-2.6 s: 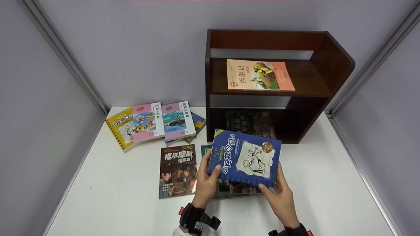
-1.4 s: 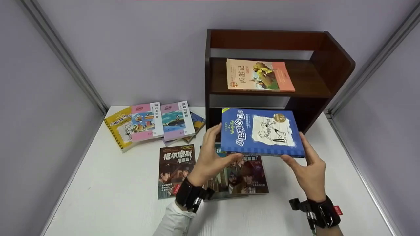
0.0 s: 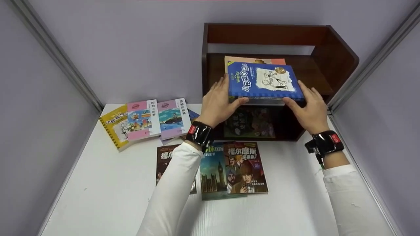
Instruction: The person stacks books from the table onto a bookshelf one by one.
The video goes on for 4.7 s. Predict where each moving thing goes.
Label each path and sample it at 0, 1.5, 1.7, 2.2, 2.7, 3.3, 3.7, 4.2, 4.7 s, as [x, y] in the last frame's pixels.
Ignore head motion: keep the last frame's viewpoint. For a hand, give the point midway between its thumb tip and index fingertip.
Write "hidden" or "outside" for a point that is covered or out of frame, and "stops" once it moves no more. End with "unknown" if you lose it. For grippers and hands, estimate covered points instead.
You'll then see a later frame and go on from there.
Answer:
blue Diary of a Wimpy Kid book: [264, 82] [261, 71] stops
left hand: [236, 86] [231, 79] [231, 80] [231, 80] [230, 80] [228, 81] [227, 92] [222, 118] [214, 152]
right hand: [290, 89] [294, 81] [294, 82] [294, 82] [294, 83] [297, 83] [294, 91] [288, 117] [261, 149]

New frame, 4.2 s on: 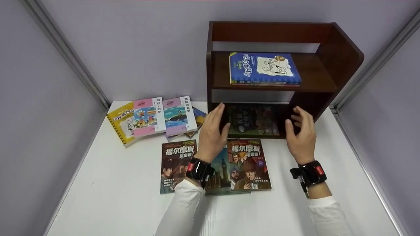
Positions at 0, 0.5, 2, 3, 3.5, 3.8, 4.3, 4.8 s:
teal geography book with Big Ben cover: [222, 169] [222, 169] [220, 166] [224, 158] [229, 150] [234, 151] [240, 152] [244, 162]
left hand: [226, 114] [218, 148] [210, 164] [210, 154] [210, 150] [212, 149] [213, 150] [216, 158]
right hand: [291, 113] [265, 145] [228, 175] [234, 171] [248, 166] [253, 166] [266, 161] [272, 162]

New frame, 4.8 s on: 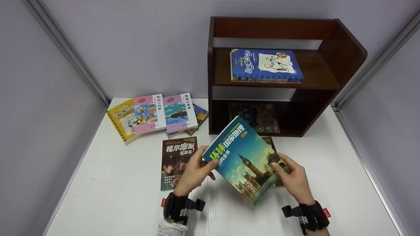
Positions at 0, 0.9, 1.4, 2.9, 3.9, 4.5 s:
teal geography book with Big Ben cover: [245, 159] [242, 158] [239, 152] [252, 144] [253, 121] [253, 119]
left hand: [217, 155] [213, 156] [211, 154] [231, 148] [234, 129] [231, 128]
right hand: [272, 159] [275, 159] [272, 162] [275, 155] [275, 132] [275, 130]

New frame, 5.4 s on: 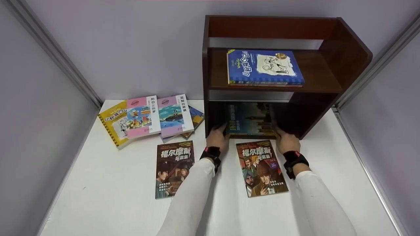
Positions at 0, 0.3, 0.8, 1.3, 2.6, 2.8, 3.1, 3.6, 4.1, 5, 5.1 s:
red-brown Sherlock Holmes book with colorful characters: [262, 168] [262, 168] [262, 168] [262, 168] [262, 168] [262, 168] [262, 168] [262, 169] [259, 173] [254, 175] [253, 173]
left hand: [228, 128] [228, 129] [230, 130] [229, 132] [229, 138] [234, 143] [242, 148] [247, 155] [242, 162] [233, 161] [231, 162]
right hand: [275, 132] [274, 133] [273, 134] [273, 135] [287, 137] [289, 147] [285, 165] [283, 178] stops

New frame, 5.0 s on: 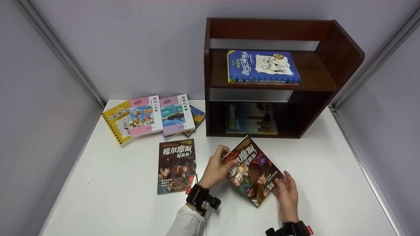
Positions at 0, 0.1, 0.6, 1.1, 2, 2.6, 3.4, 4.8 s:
red-brown Sherlock Holmes book with colorful characters: [253, 171] [252, 169] [245, 168] [242, 166] [253, 155] [268, 124] [273, 81] [264, 68]
left hand: [233, 157] [231, 158] [221, 162] [217, 157] [225, 157] [234, 128] [241, 87] [234, 74]
right hand: [282, 175] [280, 175] [272, 173] [264, 174] [279, 164] [299, 135] [302, 90] [295, 76]

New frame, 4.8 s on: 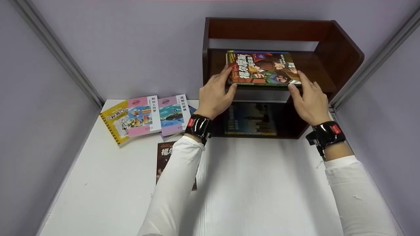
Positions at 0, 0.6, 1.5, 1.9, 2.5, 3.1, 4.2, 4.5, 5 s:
left hand: [233, 74] [233, 75] [234, 76] [233, 75] [233, 75] [233, 83] [186, 152] [173, 165] [171, 171]
right hand: [294, 77] [296, 77] [297, 78] [298, 78] [297, 79] [298, 87] [232, 160] [224, 170] [218, 176]

